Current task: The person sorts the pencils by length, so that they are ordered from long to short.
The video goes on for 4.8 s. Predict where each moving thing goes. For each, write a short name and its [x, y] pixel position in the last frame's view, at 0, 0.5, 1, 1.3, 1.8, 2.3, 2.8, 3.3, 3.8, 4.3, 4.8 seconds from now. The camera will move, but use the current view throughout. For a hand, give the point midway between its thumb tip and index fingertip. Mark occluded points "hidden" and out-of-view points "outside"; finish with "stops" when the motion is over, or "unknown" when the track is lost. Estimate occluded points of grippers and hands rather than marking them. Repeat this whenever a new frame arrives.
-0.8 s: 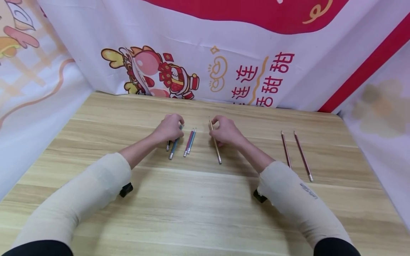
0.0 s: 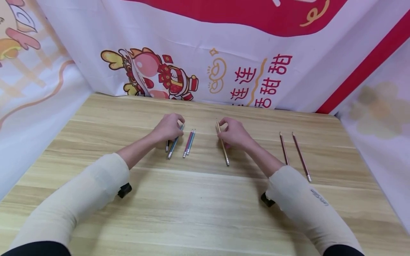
yellow pencil: [222, 144] [227, 145] [233, 145] [236, 147] [241, 147] [247, 149] [251, 149] [255, 150] [260, 151] [265, 152] [270, 153]
longer blue pencil: [176, 142] [177, 142] [181, 141] [182, 142] [184, 143] [186, 142] [191, 141] [193, 141] stops
left hand: [181, 128] [183, 127] [187, 127] [189, 128] [190, 129] [192, 128] [195, 129] [197, 128] stops
right hand: [216, 132] [221, 133] [228, 135] [230, 136] [234, 137] [241, 138] [245, 139] [248, 139] [254, 140] [259, 142] [262, 142]

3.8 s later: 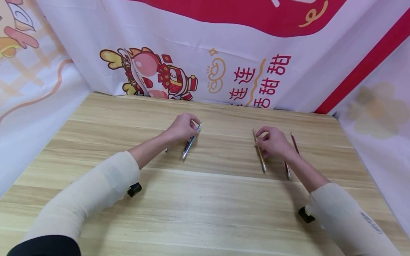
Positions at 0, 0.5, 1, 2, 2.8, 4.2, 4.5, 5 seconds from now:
yellow pencil: [259, 151] [264, 152] [268, 153] stops
longer blue pencil: [192, 141] [193, 142] [194, 142] [198, 142] [208, 145] [223, 149] [226, 149] [232, 150]
left hand: [197, 129] [198, 129] [199, 129] [202, 130] [213, 132] [227, 136] [229, 136] [236, 137]
right hand: [253, 140] [258, 142] [261, 142] stops

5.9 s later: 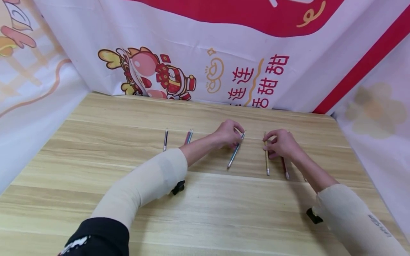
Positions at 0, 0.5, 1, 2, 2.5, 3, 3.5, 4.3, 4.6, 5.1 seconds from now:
longer blue pencil: [236, 150] [240, 152] [247, 152] [252, 151] [254, 151] [253, 152] [254, 153] [255, 154] stops
left hand: [239, 138] [243, 139] [248, 140] [252, 139] [253, 139] [253, 141] [253, 141] [252, 142] [248, 140] [240, 137]

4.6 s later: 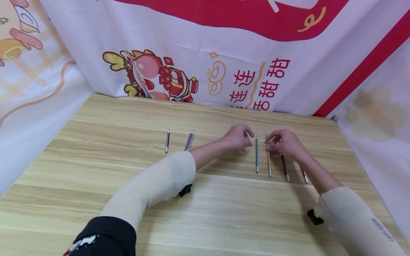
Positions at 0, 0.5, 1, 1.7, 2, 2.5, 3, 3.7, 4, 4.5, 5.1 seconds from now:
left hand: [249, 142] [241, 139] [227, 136] [208, 132] [199, 130] [185, 127] [173, 124] [171, 128] stops
right hand: [264, 144] [259, 140] [252, 140] [240, 140] [234, 141] [224, 142] [212, 140] [199, 139] [193, 139] [184, 141] [181, 139]

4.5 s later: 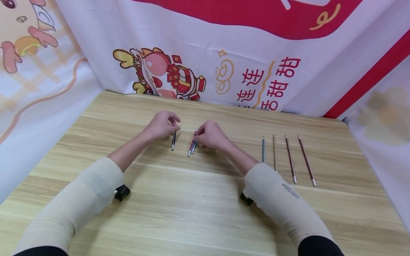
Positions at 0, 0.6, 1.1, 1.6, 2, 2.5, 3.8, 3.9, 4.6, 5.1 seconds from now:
short pink pencil: [192, 144] [190, 145] [187, 143] [186, 141] [189, 142] [187, 137] [214, 138] [215, 139] [229, 141] [240, 143]
short light blue pencil: [195, 146] [195, 146] [195, 146] [195, 146] [195, 146] [195, 146] [195, 146] [195, 146] [195, 146] [202, 139]
left hand: [178, 125] [178, 125] [178, 124] [178, 124] [177, 123] [178, 122] [192, 128] [192, 128] [196, 134] [198, 134]
right hand: [191, 139] [188, 137] [185, 137] [187, 137] [185, 135] [185, 131] [206, 132] [207, 132] [221, 136] [230, 137]

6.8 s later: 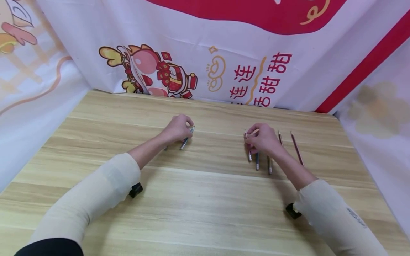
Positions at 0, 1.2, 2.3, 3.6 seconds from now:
short light blue pencil: [188, 138] [196, 140] [211, 143] [226, 146]
left hand: [189, 131] [198, 133] [213, 138] [226, 141]

